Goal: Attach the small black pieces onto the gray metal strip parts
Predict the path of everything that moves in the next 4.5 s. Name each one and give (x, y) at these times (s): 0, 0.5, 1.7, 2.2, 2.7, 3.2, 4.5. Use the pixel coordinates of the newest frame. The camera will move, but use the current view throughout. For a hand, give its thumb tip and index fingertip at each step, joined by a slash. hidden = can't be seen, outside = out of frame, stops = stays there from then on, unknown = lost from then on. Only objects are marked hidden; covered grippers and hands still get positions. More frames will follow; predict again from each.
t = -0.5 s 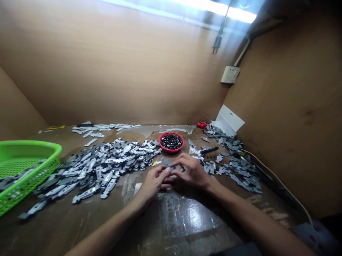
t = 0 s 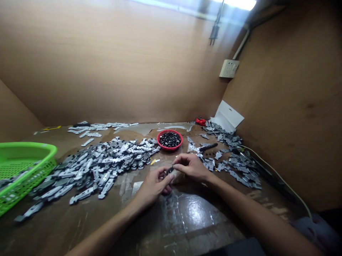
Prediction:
left hand: (174, 175)/(173, 175) (171, 171)/(167, 176) stops
right hand: (176, 166)/(174, 165) (179, 162)/(179, 162) (194, 158)/(191, 157) (189, 154)/(186, 152) (179, 169)/(178, 167) (192, 149)/(191, 146) (186, 158)/(183, 158)

